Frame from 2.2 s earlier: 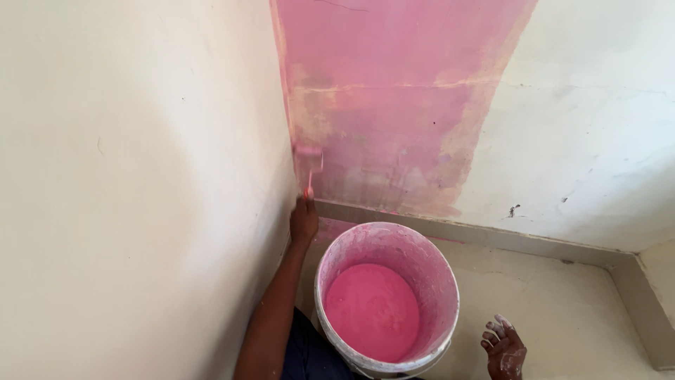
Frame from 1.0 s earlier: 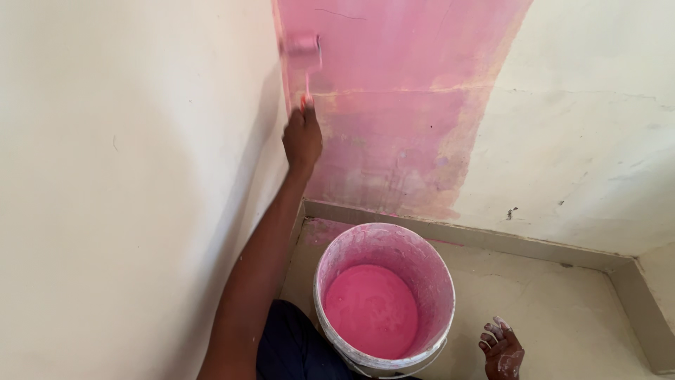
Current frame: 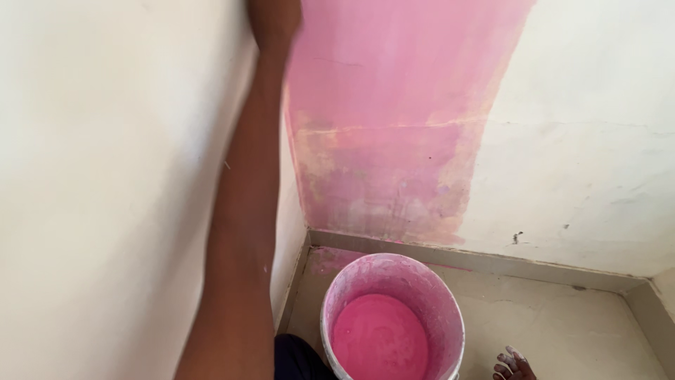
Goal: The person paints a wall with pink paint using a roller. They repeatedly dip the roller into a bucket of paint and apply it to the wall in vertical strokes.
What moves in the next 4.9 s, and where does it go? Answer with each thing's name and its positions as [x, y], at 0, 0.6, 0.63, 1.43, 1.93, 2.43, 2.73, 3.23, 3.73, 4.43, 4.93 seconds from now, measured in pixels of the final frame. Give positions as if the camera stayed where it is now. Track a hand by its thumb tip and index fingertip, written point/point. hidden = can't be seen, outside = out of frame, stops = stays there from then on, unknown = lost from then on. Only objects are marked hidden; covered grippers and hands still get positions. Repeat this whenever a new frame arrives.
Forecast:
small paint roller with orange-red handle: hidden [315, 188] [315, 186] [310, 91] [305, 1] [337, 106] [350, 151] [404, 250] [394, 349] [404, 365] [402, 321]
right hand: [511, 325]/[498, 318] [516, 334]/[502, 323] [516, 334]/[502, 323] [513, 324]/[499, 315] [514, 326]/[500, 316] [523, 335]/[511, 326] [541, 330]/[533, 322] [407, 310]/[410, 293] [418, 356]/[413, 347] [413, 368]/[418, 365] [430, 345]/[437, 331]

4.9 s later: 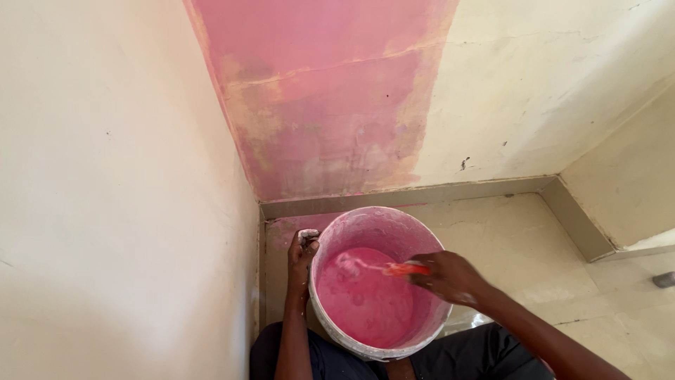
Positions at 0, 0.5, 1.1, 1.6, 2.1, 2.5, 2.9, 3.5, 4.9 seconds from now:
small paint roller with orange-red handle: [378, 267] [414, 262] [405, 262] [401, 262] [400, 257] [413, 220] [444, 54] hidden [410, 140]
right hand: [409, 281]/[410, 266] [451, 283]/[448, 269] [444, 284]/[439, 269] [441, 285]/[433, 272] [440, 283]/[432, 272] [454, 262]/[447, 237] [441, 116]/[464, 78] outside [413, 181]/[423, 153]

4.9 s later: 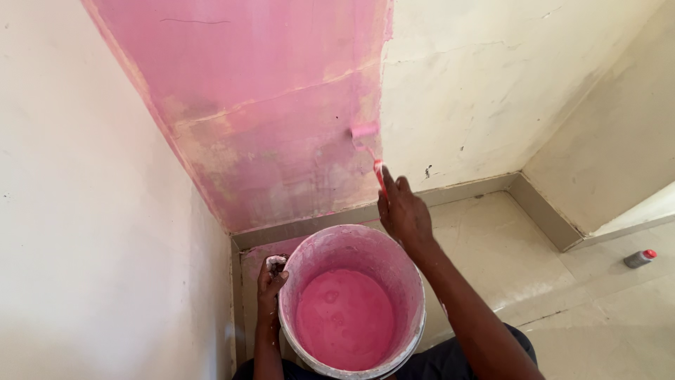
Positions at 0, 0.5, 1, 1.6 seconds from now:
small paint roller with orange-red handle: [372, 155] outside outside [378, 83]
right hand: [382, 194]/[387, 167] [368, 17]/outside outside [376, 120]/[396, 85]

